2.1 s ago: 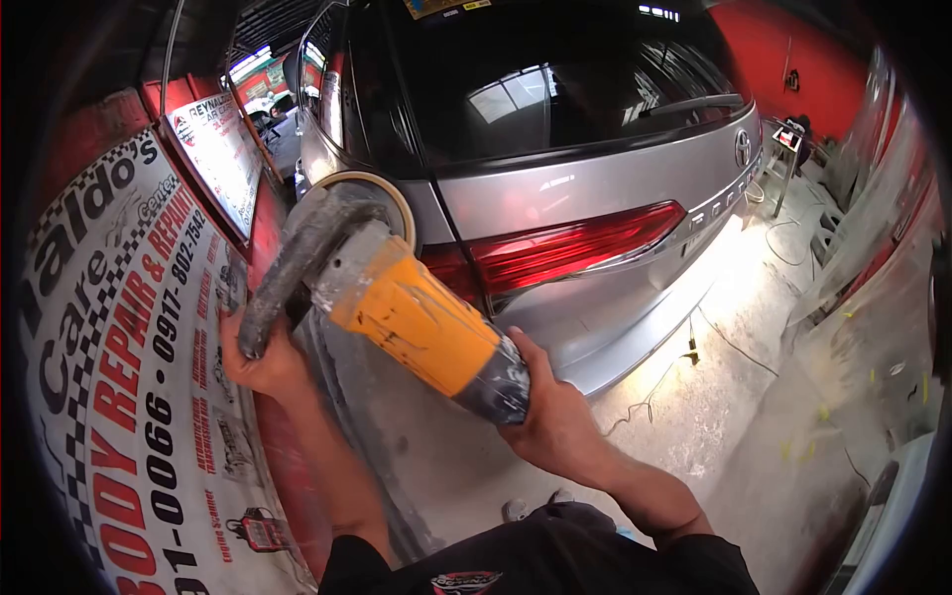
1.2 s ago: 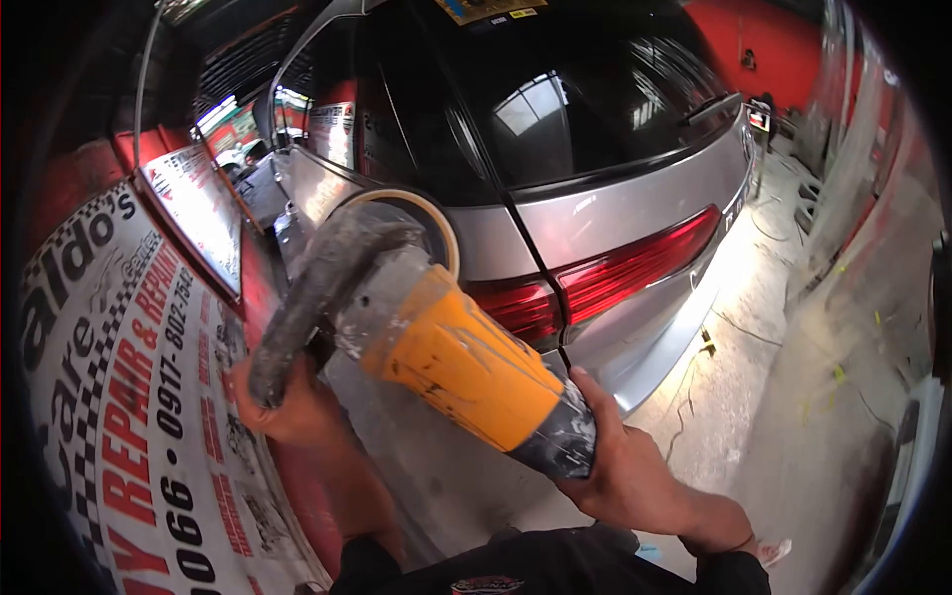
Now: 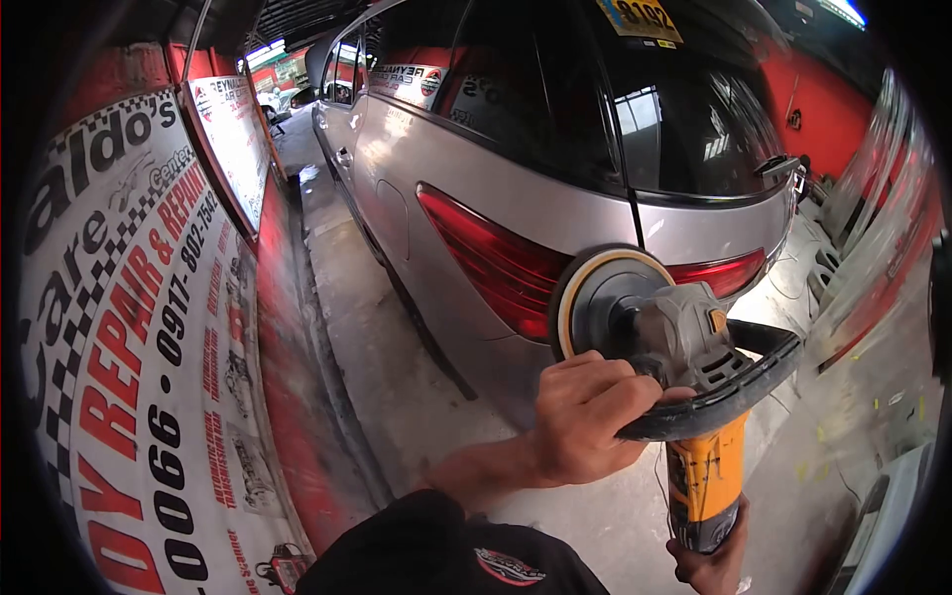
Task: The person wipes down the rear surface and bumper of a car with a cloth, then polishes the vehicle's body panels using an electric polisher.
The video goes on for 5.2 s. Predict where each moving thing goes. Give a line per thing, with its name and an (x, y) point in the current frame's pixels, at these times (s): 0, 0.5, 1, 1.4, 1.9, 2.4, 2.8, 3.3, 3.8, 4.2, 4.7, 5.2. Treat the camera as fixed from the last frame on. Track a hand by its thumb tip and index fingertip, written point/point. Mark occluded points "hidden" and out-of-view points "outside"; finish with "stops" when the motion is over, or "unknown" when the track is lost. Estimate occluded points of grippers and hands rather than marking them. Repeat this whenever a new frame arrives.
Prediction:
yellow and gray electric polisher: (696, 379) (506, 278) (502, 318) (606, 463) (560, 482) (595, 463) (565, 469) (574, 468) (500, 472) (540, 477) (583, 473) (574, 488)
left hand: (658, 415)/(655, 391) (393, 251)/(366, 252) (383, 276)/(369, 276) (585, 478)/(580, 463) (546, 494)/(550, 483) (585, 474)/(583, 468) (567, 486)/(554, 480) (567, 480)/(561, 477) (482, 477)/(474, 468) (540, 491)/(535, 486) (590, 484)/(596, 481) (584, 489)/(584, 485)
right hand: (673, 544)/(723, 491) (564, 479)/(629, 390) (509, 496)/(588, 434) (541, 550)/(606, 525) (504, 550)/(549, 534) (507, 525)/(550, 519) (486, 528)/(528, 520) (493, 526)/(532, 520) (445, 524)/(492, 518) (463, 519)/(502, 516) (500, 520)/(533, 515) (499, 542)/(533, 536)

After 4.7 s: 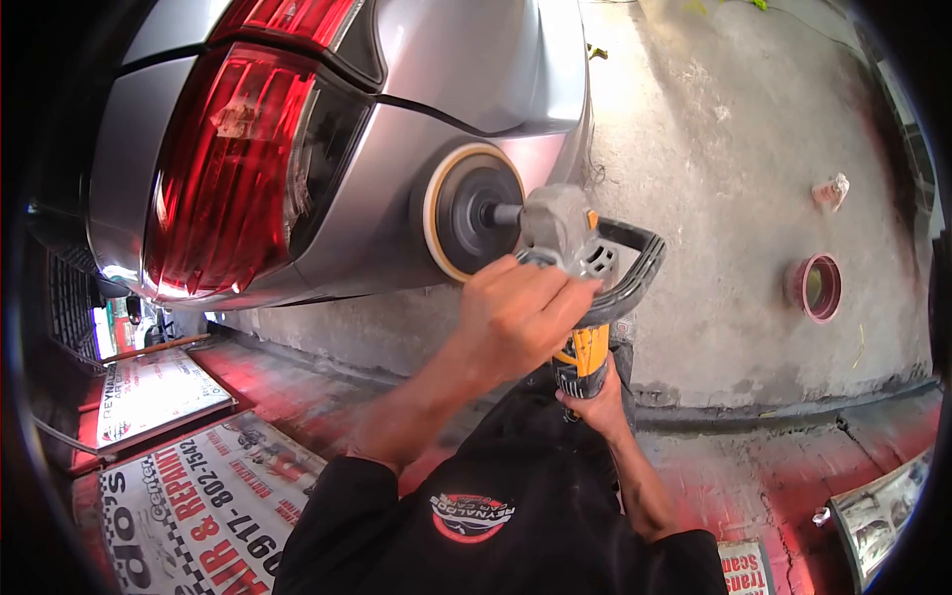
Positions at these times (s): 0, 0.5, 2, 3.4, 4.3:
yellow and gray electric polisher: (568, 268) (581, 291) (589, 331) (620, 301) (629, 281)
left hand: (575, 301)/(576, 294) (579, 307)/(569, 310) (599, 348)/(606, 348) (639, 289)/(648, 277) (653, 255)/(653, 250)
right hand: (557, 394)/(584, 349) (583, 412)/(609, 365) (541, 425)/(567, 392) (583, 388)/(590, 362) (596, 359)/(597, 344)

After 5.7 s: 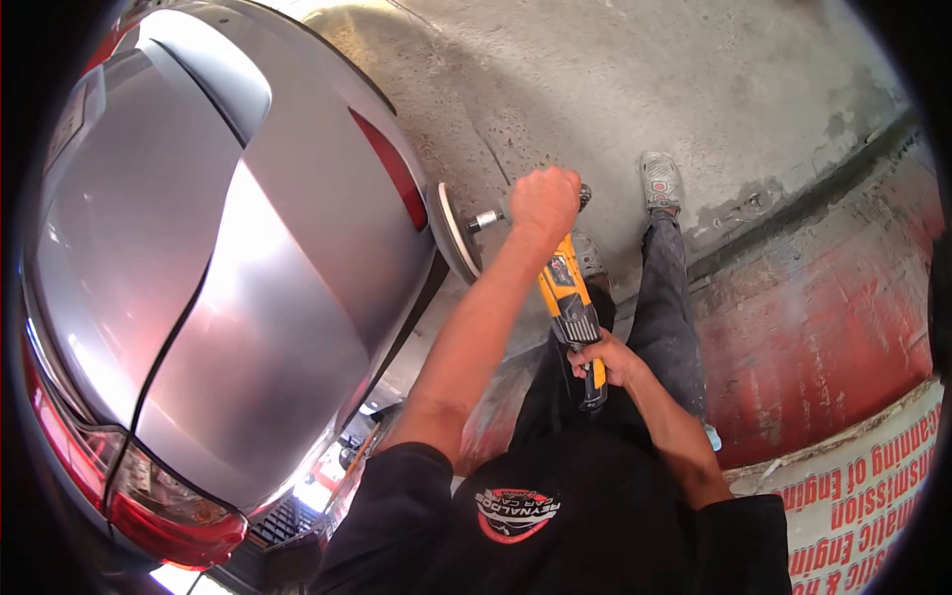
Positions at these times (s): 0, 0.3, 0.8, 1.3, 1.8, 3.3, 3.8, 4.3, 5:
yellow and gray electric polisher: (550, 245) (546, 294) (540, 284) (526, 332) (494, 367) (336, 521) (365, 552) (402, 504) (391, 501)
left hand: (564, 190)/(560, 193) (562, 248)/(556, 251) (546, 228)/(546, 225) (535, 339)/(527, 339) (486, 414)/(469, 427) outside outside (392, 564)/(382, 568) (399, 573)/(392, 580)
right hand: (577, 361)/(570, 344) (560, 399)/(557, 381) (565, 397)/(563, 366) (559, 427)/(558, 389) (547, 446)/(551, 406) (483, 517)/(479, 485) (455, 532)/(454, 508) (453, 493)/(455, 475) (456, 486)/(459, 460)

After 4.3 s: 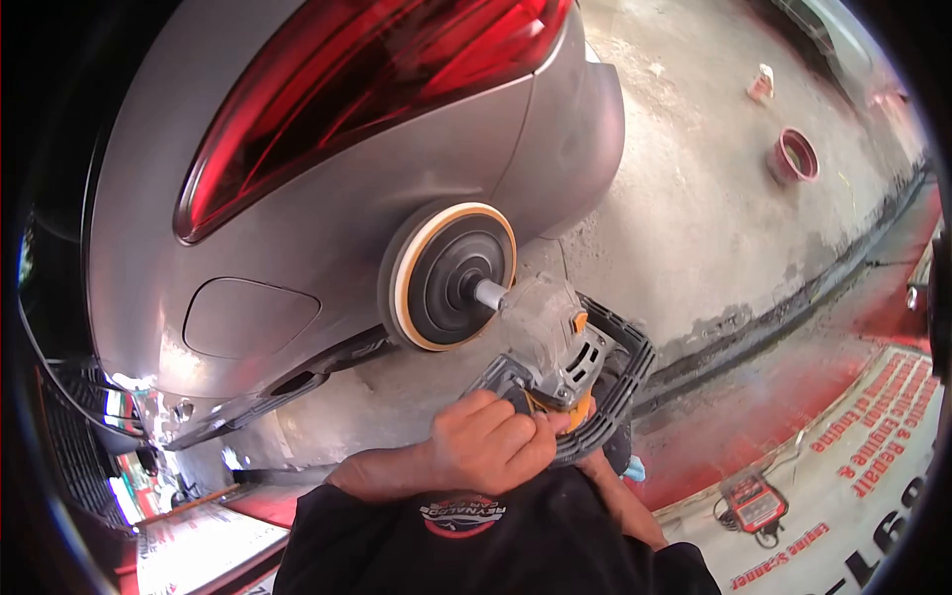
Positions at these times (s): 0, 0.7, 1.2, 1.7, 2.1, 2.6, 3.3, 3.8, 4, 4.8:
yellow and gray electric polisher: (547, 357) (662, 229) (603, 298) (625, 271) (507, 360) (471, 388) (458, 394) (508, 367) (546, 339) (564, 331)
left hand: (554, 420)/(536, 423) (713, 257)/(714, 257) (639, 349)/(645, 344) (655, 323)/(647, 327) (507, 410)/(499, 410) (472, 419)/(466, 424) (445, 429)/(457, 423) (505, 394)/(521, 393) (546, 367)/(568, 367) (591, 359)/(595, 363)
right hand: (539, 431)/(560, 394) (596, 372)/(610, 336) (555, 417)/(580, 373) (561, 394)/(586, 358) (475, 442)/(501, 414) (459, 457)/(478, 430) (459, 462)/(474, 432) (486, 440)/(508, 412) (510, 424)/(535, 395) (531, 427)/(553, 390)

